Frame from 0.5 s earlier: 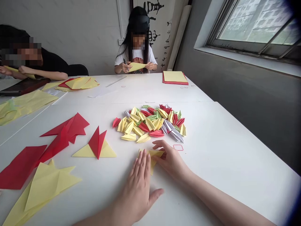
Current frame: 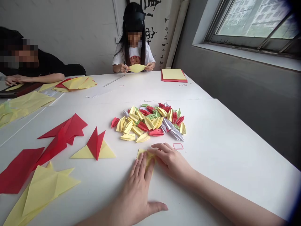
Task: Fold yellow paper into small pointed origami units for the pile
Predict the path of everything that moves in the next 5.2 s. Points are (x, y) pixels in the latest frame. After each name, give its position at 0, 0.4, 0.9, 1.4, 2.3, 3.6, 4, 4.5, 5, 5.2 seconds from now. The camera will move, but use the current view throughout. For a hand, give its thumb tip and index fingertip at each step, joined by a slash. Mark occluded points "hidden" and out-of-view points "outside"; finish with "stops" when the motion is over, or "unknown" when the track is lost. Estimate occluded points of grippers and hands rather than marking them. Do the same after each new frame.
left hand: (169, 209)/(154, 159) (169, 212)/(154, 158) (168, 213)/(153, 159) (174, 206)/(155, 154) (170, 202)/(157, 156) (168, 202)/(154, 155) (166, 206)/(155, 158) (163, 203)/(147, 160) (157, 200)/(132, 162) (154, 196)/(129, 161)
right hand: (158, 154)/(147, 150) (155, 158)/(149, 155) (159, 159)/(153, 155) (165, 157)/(157, 153) (165, 165)/(156, 153) (166, 161)/(164, 150) (146, 193)/(142, 160) (150, 187)/(151, 153) (156, 180)/(167, 149) (158, 174)/(171, 147)

